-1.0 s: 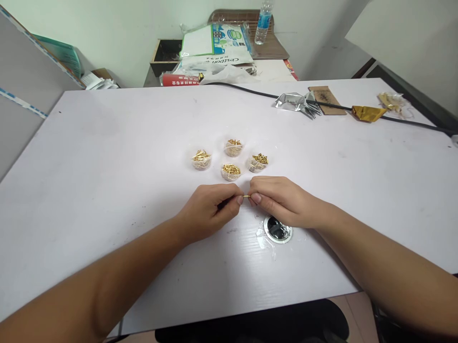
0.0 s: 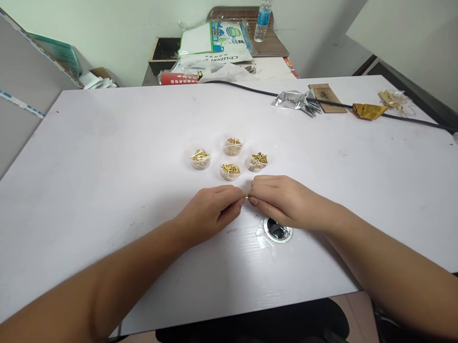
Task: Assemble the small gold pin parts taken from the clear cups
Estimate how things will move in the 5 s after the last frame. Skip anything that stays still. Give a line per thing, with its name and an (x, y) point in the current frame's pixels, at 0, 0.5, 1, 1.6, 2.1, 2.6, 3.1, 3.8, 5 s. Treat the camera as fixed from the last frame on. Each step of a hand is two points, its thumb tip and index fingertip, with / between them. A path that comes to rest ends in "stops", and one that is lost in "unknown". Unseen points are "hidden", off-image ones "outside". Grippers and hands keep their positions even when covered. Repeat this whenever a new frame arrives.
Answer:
small gold pin: (247, 197) (248, 194) (247, 199) (246, 198) (245, 197) (246, 197) (235, 150) hidden hidden
left hand: (237, 201)/(237, 211) (238, 197)/(235, 209) (236, 201)/(234, 213) (237, 200)/(232, 214) (238, 200)/(234, 213) (240, 198)/(235, 211) (245, 211)/(233, 221) (245, 211)/(235, 221) (246, 213)/(239, 220)
right hand: (253, 200)/(258, 210) (256, 197)/(268, 209) (255, 203)/(266, 209) (251, 202)/(261, 210) (248, 200)/(257, 210) (252, 199)/(262, 211) (243, 156)/(244, 167) (236, 115)/(231, 119) (277, 123)/(253, 136)

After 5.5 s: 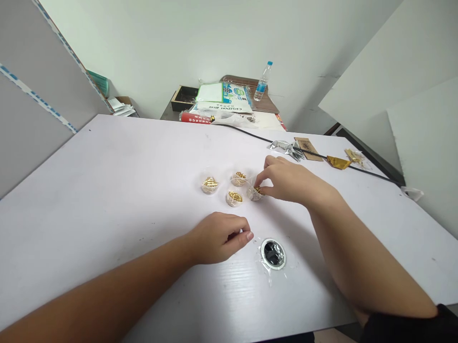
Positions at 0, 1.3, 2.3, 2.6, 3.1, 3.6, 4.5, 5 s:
left hand: (250, 235)/(242, 243) (249, 236)/(241, 244) (250, 163)/(253, 167) (241, 172)/(243, 177) (236, 175)/(236, 176) (246, 163)/(243, 167) (250, 222)/(251, 229) (255, 217)/(257, 223)
right hand: (266, 188)/(257, 190) (266, 187)/(261, 191) (254, 233)/(257, 240) (256, 235)/(262, 238) (254, 236)/(262, 238) (256, 235)/(262, 238) (262, 223)/(261, 234) (261, 221)/(257, 227)

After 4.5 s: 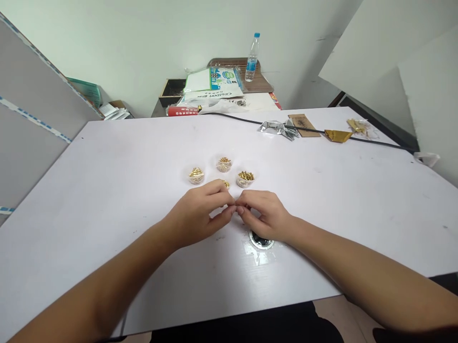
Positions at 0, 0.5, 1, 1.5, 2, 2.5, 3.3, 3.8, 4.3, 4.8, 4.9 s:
left hand: (229, 207)/(230, 214) (233, 202)/(235, 207) (226, 197)/(229, 206) (231, 205)/(235, 208) (232, 205)/(233, 208) (232, 207)/(233, 209) (214, 210)/(226, 215) (214, 210)/(224, 217) stops

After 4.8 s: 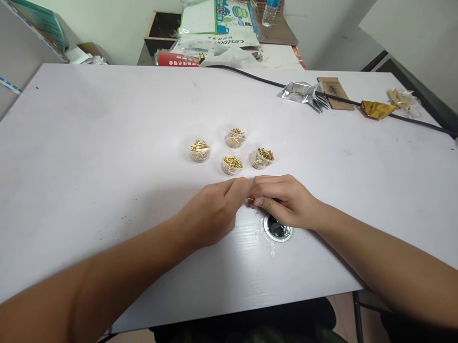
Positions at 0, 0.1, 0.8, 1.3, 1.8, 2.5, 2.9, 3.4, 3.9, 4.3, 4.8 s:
small gold pin barrel: (251, 200) (251, 200) (254, 195) (255, 196) (255, 191) (260, 197) (263, 200) (265, 202) (265, 202) (263, 202) (260, 200)
tiny gold pin insert: hidden hidden (249, 194) (250, 195) (252, 196) (256, 196) (259, 200) (261, 202) (261, 201) hidden hidden
left hand: (225, 198)/(237, 211) (225, 198)/(236, 209) (234, 192)/(239, 202) (241, 192)/(242, 203) (247, 194)/(247, 202) (246, 199)/(245, 211) (249, 201)/(245, 215) (250, 205)/(245, 219) (248, 207)/(245, 219) (249, 207)/(247, 219) (253, 202)/(251, 215)
right hand: (253, 198)/(254, 211) (253, 199)/(252, 211) (258, 196)/(251, 208) (259, 196)/(255, 211) (259, 192)/(260, 205) (264, 196)/(259, 213) (265, 199)/(272, 219) (267, 204)/(278, 222) (265, 202)/(277, 223) (264, 203)/(276, 224) (259, 200)/(270, 222)

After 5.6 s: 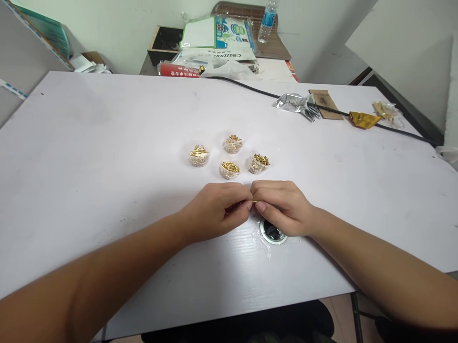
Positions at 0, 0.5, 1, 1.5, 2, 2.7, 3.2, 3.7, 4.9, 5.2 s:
small gold pin barrel: (255, 201) (258, 204) (259, 211) (259, 211) (257, 208) (258, 208) (257, 208) (258, 203) stops
left hand: (246, 204)/(242, 215) (248, 208)/(249, 222) (254, 215)/(243, 227) (253, 215)/(246, 228) (252, 214)/(248, 228) (253, 211)/(254, 229) (253, 211)/(256, 228) (254, 207)/(252, 224) (249, 208)/(244, 220) (247, 207)/(245, 218)
right hand: (259, 203)/(264, 219) (262, 206)/(262, 227) (263, 211)/(264, 234) (261, 211)/(269, 236) (259, 210)/(267, 236) (258, 208)/(266, 234) (258, 208)/(265, 233) (260, 203)/(265, 227) (261, 203)/(261, 224) (257, 203)/(261, 225)

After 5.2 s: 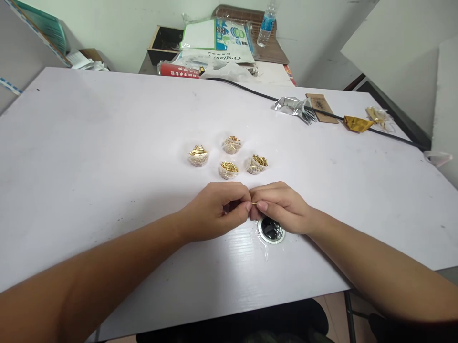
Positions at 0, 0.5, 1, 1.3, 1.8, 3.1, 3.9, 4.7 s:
left hand: (246, 206)/(244, 217) (246, 210)/(244, 221) (253, 211)/(245, 224) (252, 209)/(249, 226) (250, 210)/(248, 223) (249, 208)/(247, 224) (257, 204)/(250, 219) (228, 161)/(232, 164)
right hand: (256, 203)/(259, 224) (258, 205)/(257, 228) (261, 207)/(260, 232) (257, 207)/(261, 234) (258, 206)/(261, 233) (256, 204)/(258, 230) (265, 195)/(267, 198) (246, 192)/(246, 193)

